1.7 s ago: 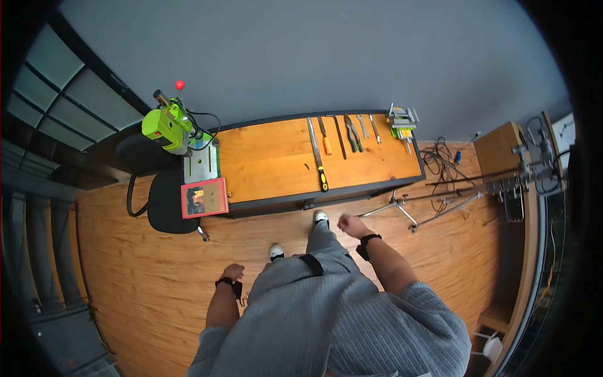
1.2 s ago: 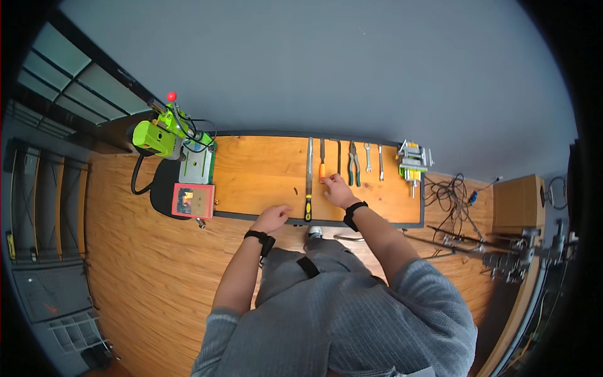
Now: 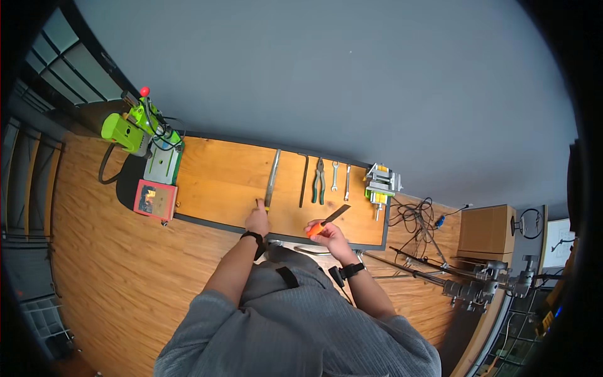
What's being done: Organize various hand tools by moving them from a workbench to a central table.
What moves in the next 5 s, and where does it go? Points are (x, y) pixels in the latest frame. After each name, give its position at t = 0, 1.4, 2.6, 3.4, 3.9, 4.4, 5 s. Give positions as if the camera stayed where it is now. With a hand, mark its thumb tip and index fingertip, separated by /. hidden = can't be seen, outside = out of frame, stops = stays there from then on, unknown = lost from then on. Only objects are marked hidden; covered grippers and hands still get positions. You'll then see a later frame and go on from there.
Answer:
orange-handled chisel: (328, 221) (201, 366) outside outside outside outside outside
long file with black and yellow handle: (271, 183) outside outside outside outside outside outside
left hand: (268, 221)/(262, 204) outside outside outside outside outside outside
right hand: (312, 237)/(312, 227) (199, 358)/(200, 355) outside outside outside outside outside

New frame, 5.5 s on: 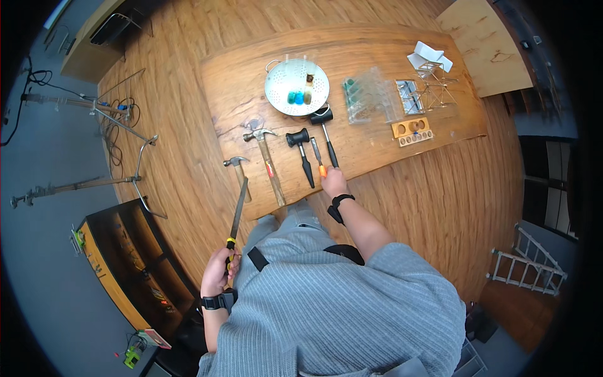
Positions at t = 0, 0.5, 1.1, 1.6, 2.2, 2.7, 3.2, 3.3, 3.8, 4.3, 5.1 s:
long file with black and yellow handle: (236, 220) (235, 221) (238, 221) (258, 205) (285, 201) (288, 190) (294, 179) stops
left hand: (230, 251)/(236, 253) (229, 251)/(233, 252) (234, 245)/(238, 249) (284, 227)/(282, 231) (268, 231)/(267, 239) (217, 233)/(223, 239) (216, 242)/(224, 246) (216, 243)/(223, 248) (218, 245)/(225, 250) stops
right hand: (323, 175)/(328, 171) (323, 175)/(329, 171) (314, 181)/(318, 179) (269, 215)/(271, 222) (295, 214)/(296, 219) (298, 205)/(297, 208) (301, 201)/(301, 202) (300, 200)/(301, 202) (299, 199)/(303, 198) stops

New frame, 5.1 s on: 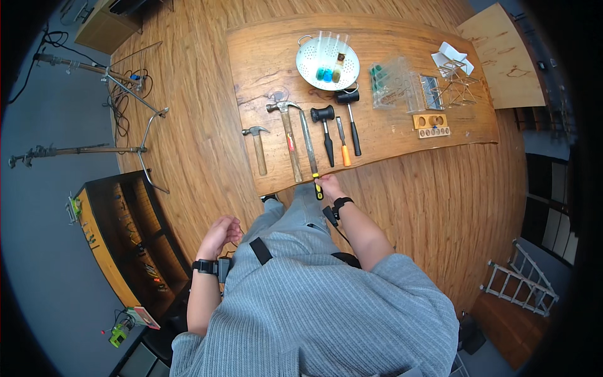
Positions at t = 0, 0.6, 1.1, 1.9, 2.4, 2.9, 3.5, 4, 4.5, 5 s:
left hand: (231, 217)/(237, 222) (230, 217)/(237, 221) (221, 225)/(224, 229) (181, 239)/(178, 240) (125, 333)/(130, 334) (327, 242)/(339, 237) (222, 341)/(229, 333) (260, 315)/(268, 313) (204, 323)/(209, 322) (158, 269)/(163, 272)
right hand: (314, 180)/(319, 179) (313, 181)/(321, 178) (326, 183)/(332, 185) (346, 228)/(350, 233) (368, 245)/(370, 248) (359, 240)/(360, 240) (304, 261)/(308, 255) (243, 252)/(249, 249) (207, 234)/(212, 232) (202, 226)/(207, 225)

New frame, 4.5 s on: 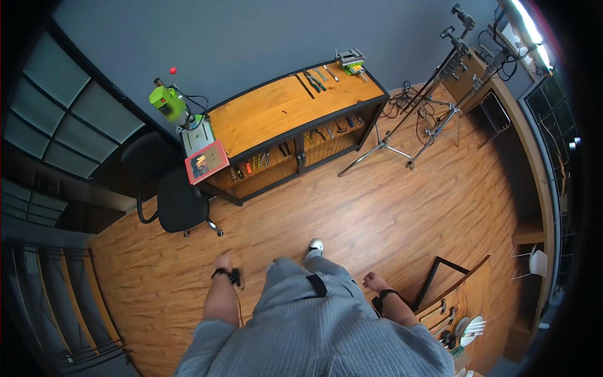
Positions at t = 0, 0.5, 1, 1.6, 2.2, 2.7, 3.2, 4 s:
green-handled pliers: (314, 81) (314, 81) (314, 81) (314, 81) (325, 88) (311, 91) (317, 85) hidden
left hand: (224, 250)/(225, 254) (316, 211)/(314, 219) (261, 202)/(260, 205) (247, 221)/(249, 223) (287, 234)/(292, 239) (305, 223)/(309, 227) (318, 237)/(323, 239) (363, 288)/(365, 286)
right hand: (365, 277)/(364, 280) (372, 272)/(370, 274) (373, 236)/(371, 240) (341, 113)/(343, 108) (329, 101)/(335, 96) (319, 101)/(322, 97) (313, 102)/(316, 102) (268, 224)/(263, 225)

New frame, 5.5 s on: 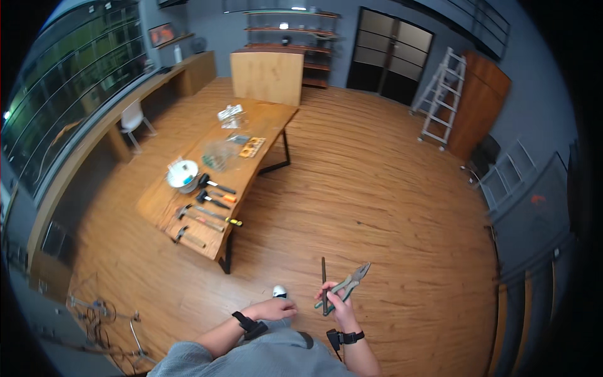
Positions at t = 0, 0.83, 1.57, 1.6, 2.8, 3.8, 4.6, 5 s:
green-handled pliers: (345, 285) (322, 196) (283, 121) (283, 119) (228, 178) (227, 178) (225, 171) (225, 171)
large black hex key: (324, 285) (307, 196) hidden hidden (276, 135) (261, 135) (245, 146) (243, 158)
left hand: (295, 312)/(295, 311) (318, 225)/(322, 232) (284, 151)/(295, 155) (283, 149)/(293, 152) (236, 192)/(242, 192) (238, 192)/(239, 194) (241, 188)/(245, 191) (242, 198)/(247, 198)
right hand: (330, 293)/(327, 287) (322, 213)/(315, 215) (304, 148)/(290, 160) (302, 150)/(291, 161) (292, 149)/(289, 150) (277, 149)/(273, 151) (260, 165)/(256, 167) (258, 175)/(254, 177)

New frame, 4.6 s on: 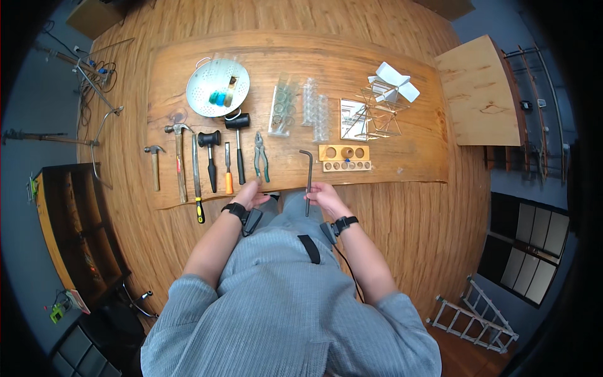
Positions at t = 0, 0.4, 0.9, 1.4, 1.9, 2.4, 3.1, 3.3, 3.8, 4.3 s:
large black hex key: (309, 181) (300, 170) (291, 162) (291, 160) (289, 159) (283, 158) (281, 168) stops
left hand: (261, 181)/(263, 183) (244, 192)/(251, 197) (241, 201)/(249, 204) (244, 201)/(251, 205) (241, 206)/(248, 209) (240, 209)/(246, 212) (244, 200)/(250, 204) (253, 190)/(259, 194) (261, 190)/(262, 195) (229, 259)/(225, 259)
right hand: (308, 195)/(305, 187) (302, 185)/(299, 178) (296, 179)/(295, 173) (293, 178)/(295, 172) (291, 178)/(295, 171) (288, 177)/(290, 171) (298, 184)/(303, 182) (328, 199)/(329, 199) (350, 259)/(348, 261) (345, 224)/(343, 225)

